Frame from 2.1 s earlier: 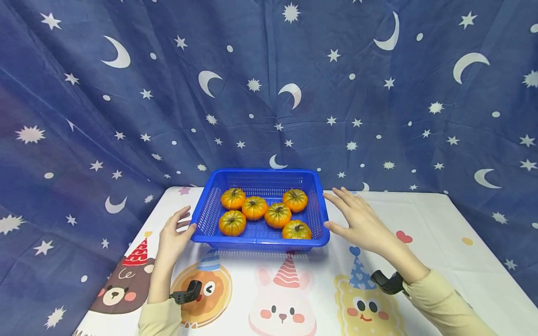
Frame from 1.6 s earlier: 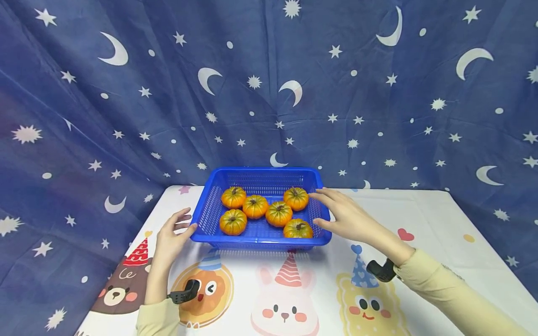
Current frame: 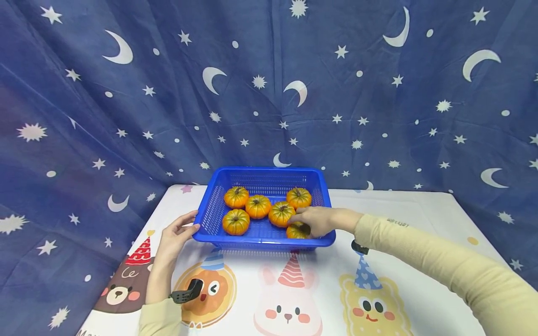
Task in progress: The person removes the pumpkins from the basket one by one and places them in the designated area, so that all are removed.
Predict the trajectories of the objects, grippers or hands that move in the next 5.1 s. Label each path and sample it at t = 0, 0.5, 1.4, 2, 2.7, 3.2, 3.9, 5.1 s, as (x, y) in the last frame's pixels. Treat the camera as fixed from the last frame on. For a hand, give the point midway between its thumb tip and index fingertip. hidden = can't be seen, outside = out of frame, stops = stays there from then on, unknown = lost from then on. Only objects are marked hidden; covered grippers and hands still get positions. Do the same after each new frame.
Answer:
small orange pumpkin: (299, 231) (300, 231) (302, 225) (304, 218) (326, 207) (345, 199) (348, 198) (345, 206)
right hand: (298, 230) (294, 233) (299, 225) (299, 219) (321, 208) (340, 200) (344, 197) (342, 203)

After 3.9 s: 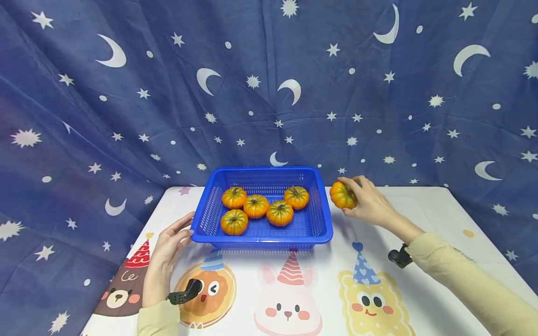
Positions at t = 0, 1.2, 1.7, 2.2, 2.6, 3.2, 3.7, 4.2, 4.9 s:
right hand: (340, 194) (339, 201) (341, 201) (342, 199) (343, 200) (347, 195) (343, 190) (331, 183) (304, 183)

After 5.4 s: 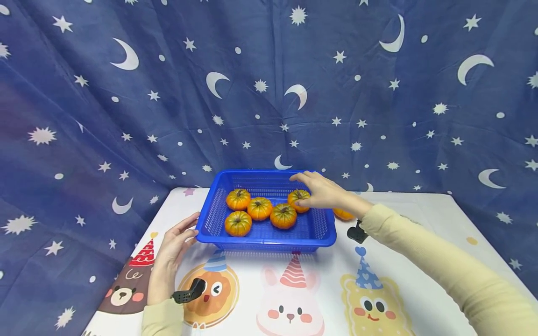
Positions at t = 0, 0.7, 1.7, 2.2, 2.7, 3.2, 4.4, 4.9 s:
small orange pumpkin: (283, 217) (283, 217) (283, 217) (283, 217) (282, 212) (288, 202) (350, 189) (372, 194)
right hand: (291, 192) (274, 203) (273, 213) (274, 215) (276, 214) (283, 204) (346, 190) (366, 195)

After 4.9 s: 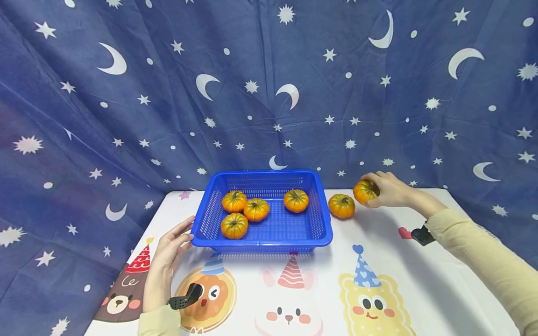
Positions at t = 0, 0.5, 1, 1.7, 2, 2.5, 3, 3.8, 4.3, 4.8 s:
small orange pumpkin: (367, 192) (367, 200) (367, 205) stops
right hand: (361, 193) (362, 200) (363, 204) (363, 205) (364, 204) (363, 197) (347, 193) (312, 182) (293, 179) (284, 183)

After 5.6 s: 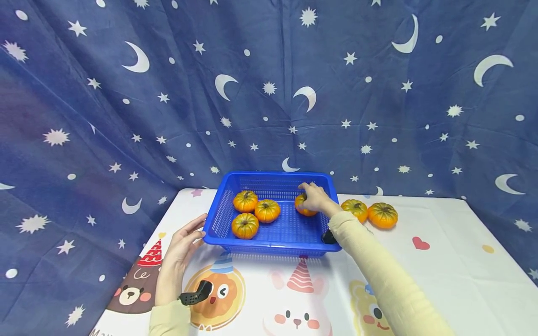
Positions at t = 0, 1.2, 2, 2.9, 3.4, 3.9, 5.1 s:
small orange pumpkin: (306, 204) (300, 201) (303, 197) (344, 200) (369, 202) (387, 212) (413, 209)
right hand: (298, 197) (293, 201) (296, 199) (337, 202) (363, 204) (380, 212) (406, 209)

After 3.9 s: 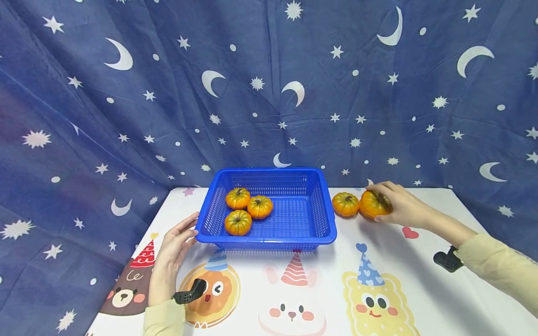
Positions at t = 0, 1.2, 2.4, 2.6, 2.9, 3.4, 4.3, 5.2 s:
small orange pumpkin: (376, 204) (401, 200) (399, 207) stops
right hand: (370, 204) (395, 201) (395, 206) (395, 206) (396, 205) (396, 200) (367, 180) (329, 175)

